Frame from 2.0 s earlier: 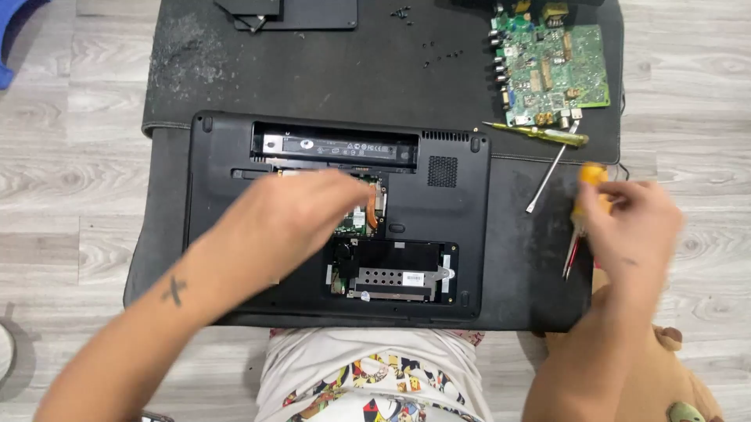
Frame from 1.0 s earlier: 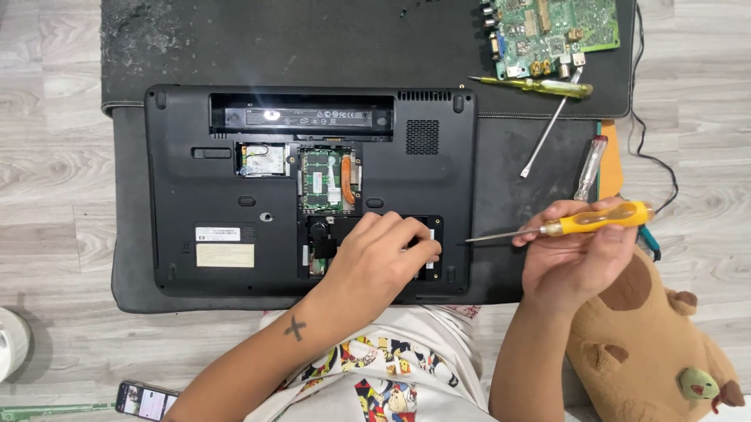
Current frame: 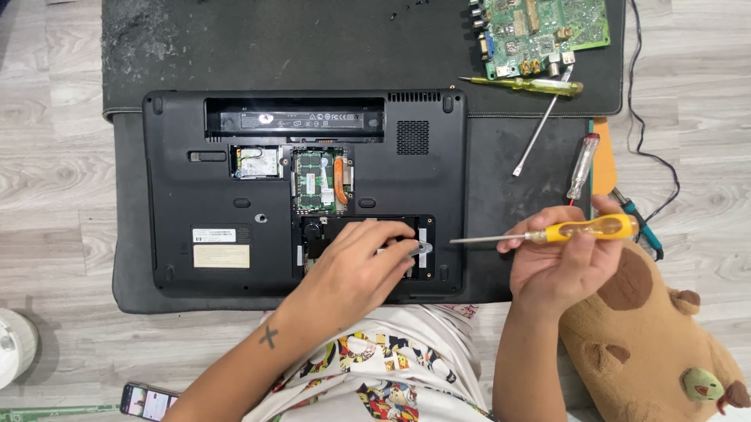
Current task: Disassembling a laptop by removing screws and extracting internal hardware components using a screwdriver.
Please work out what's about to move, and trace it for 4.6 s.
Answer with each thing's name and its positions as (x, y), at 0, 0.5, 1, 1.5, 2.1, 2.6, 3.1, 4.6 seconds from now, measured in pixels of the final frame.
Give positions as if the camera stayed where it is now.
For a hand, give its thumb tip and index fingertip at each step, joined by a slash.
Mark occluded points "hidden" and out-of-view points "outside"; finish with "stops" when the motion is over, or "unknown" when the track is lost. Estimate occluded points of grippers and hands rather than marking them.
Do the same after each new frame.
yellow-handled screwdriver: (557, 233) (495, 235) (484, 243) (470, 244) (457, 249) (454, 268) (472, 267) (464, 259)
left hand: (406, 259)/(416, 244) (412, 258)/(419, 248) (409, 258)/(414, 250) (408, 257)/(414, 248) (411, 256)/(418, 248) (401, 246)/(421, 243) (409, 300)/(415, 244) (427, 291)/(421, 239)
right hand: (596, 230)/(600, 201) (489, 246)/(533, 184) (475, 258)/(513, 199) (459, 257)/(496, 201) (434, 257)/(490, 222) (457, 282)/(465, 281) (481, 288)/(486, 255) (448, 271)/(458, 224)

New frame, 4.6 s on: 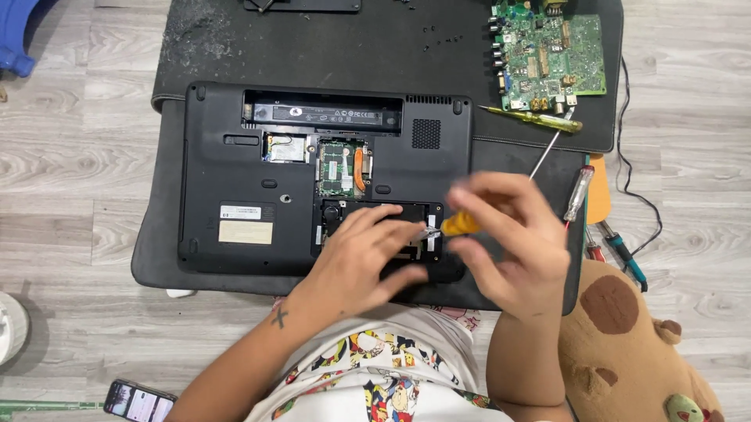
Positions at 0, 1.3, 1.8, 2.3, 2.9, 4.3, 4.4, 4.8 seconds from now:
yellow-handled screwdriver: (458, 225) (450, 225) (453, 230) (453, 227) (452, 231) (489, 208) (495, 212) (496, 199)
left hand: (424, 274)/(420, 226) (425, 236)/(436, 224) (437, 225)/(441, 227) (434, 223)/(451, 221) (418, 205)/(445, 203) (200, 186)/(174, 141) (206, 192)/(170, 139) (205, 181)/(168, 129)
right hand: (444, 238)/(454, 192) (443, 235)/(453, 217) (438, 236)/(452, 226) (445, 230)/(457, 220) (447, 234)/(452, 225) (507, 172)/(500, 148) (507, 175)/(502, 152) (516, 158)/(509, 132)

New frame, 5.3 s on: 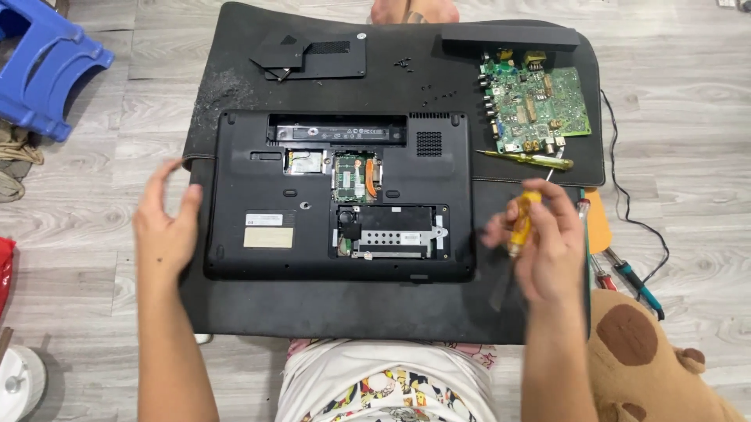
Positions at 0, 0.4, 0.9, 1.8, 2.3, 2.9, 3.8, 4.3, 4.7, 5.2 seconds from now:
yellow-handled screwdriver: (518, 237) (489, 163) (491, 128) (615, 177) (598, 247) (490, 237) (425, 241) (417, 241) (415, 234) (372, 231)
small black screw: hidden hidden hidden hidden hidden (340, 239) (347, 258) (344, 251) (338, 250) (332, 238)
left hand: (195, 194)/(179, 163) (188, 210)/(192, 208) (187, 210)/(188, 202) (411, 78)/(404, 67) (402, 78)/(401, 76) (328, 247)/(324, 240) (338, 264)/(336, 256) (335, 256)/(333, 251) (335, 258)/(329, 243) (325, 245)/(325, 235)
right hand: (534, 205)/(531, 185) (483, 167)/(482, 155) (491, 128)/(498, 130) (600, 203)/(592, 141) (623, 241)/(646, 208) (525, 241)/(543, 213) (444, 250)/(468, 217) (428, 254)/(463, 222) (427, 238)/(455, 211) (363, 245)/(372, 203)

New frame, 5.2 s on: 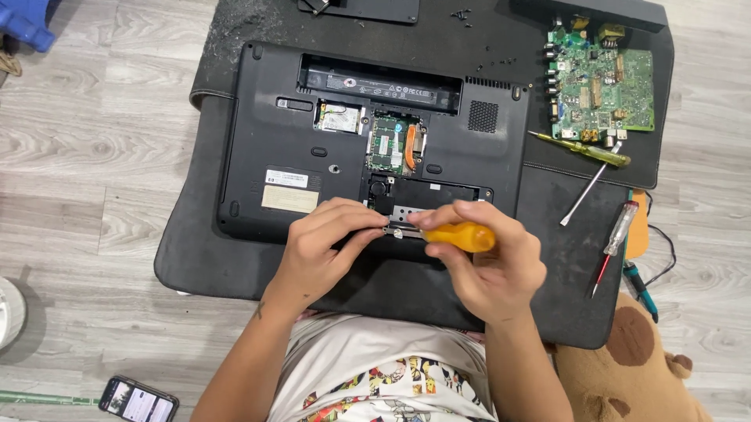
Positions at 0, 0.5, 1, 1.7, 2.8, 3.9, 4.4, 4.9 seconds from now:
yellow-handled screwdriver: (446, 236) (475, 225) (499, 228) (496, 229) (449, 214) (476, 220) (503, 225) (490, 227)
right hand: (428, 247)/(458, 206) (469, 227)/(506, 195) (504, 229)/(545, 201) (496, 232)/(536, 201) (437, 219)/(468, 183) (464, 219)/(507, 185) (501, 224)/(539, 195) (484, 225)/(521, 194)

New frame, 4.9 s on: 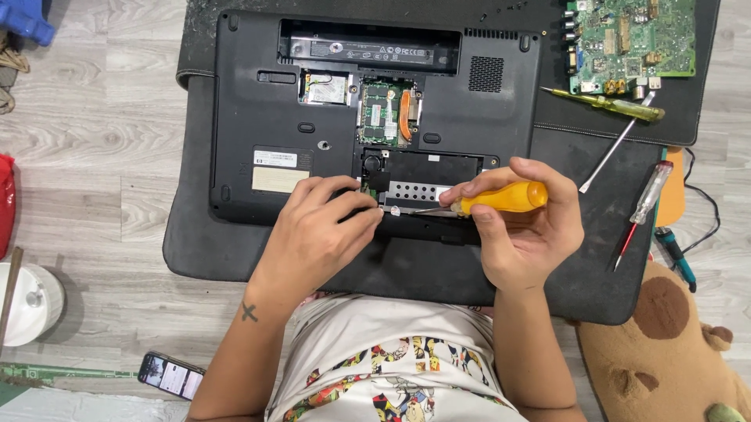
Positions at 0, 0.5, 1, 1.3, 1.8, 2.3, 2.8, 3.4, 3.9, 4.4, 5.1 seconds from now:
yellow-handled screwdriver: (481, 204) (478, 204) (479, 204) (479, 205) (478, 206) (474, 207) (465, 207) (407, 201) (404, 203) (405, 202) (411, 201)
right hand: (475, 201)/(517, 163) (471, 202)/(511, 165) (474, 205)/(512, 166) (475, 203)/(511, 166) (475, 204)/(511, 166) (469, 206)/(506, 171) (456, 208)/(494, 171) (387, 209)/(410, 163) (387, 210)/(412, 158) (390, 210)/(417, 157) (394, 209)/(422, 155)

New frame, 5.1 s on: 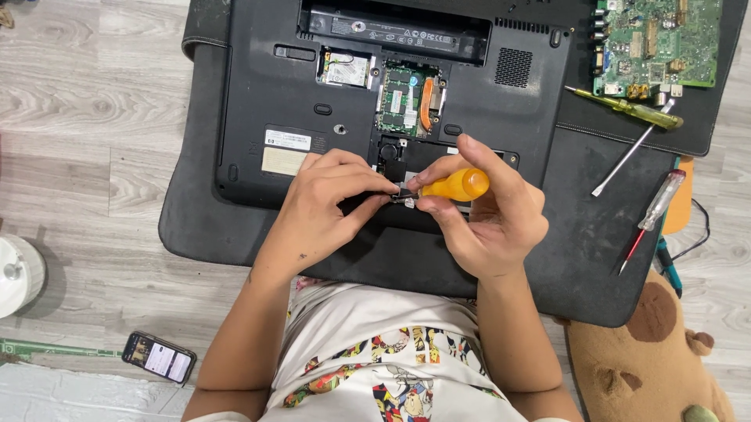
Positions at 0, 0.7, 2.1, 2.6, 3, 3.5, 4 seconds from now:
yellow-handled screwdriver: (444, 189) (435, 190) (452, 196) (493, 194) (531, 206) (552, 222) (546, 221)
left hand: (384, 204)/(394, 194) (386, 207)/(396, 195) (385, 215)/(396, 201) (387, 205)/(394, 199) (389, 202)/(395, 193) (397, 202)/(401, 195) (400, 199)/(406, 196)
right hand: (422, 195)/(464, 141) (405, 201)/(450, 148) (424, 207)/(475, 171) (472, 191)/(546, 162) (531, 205)/(606, 169) (570, 219)/(628, 186) (560, 219)/(613, 184)

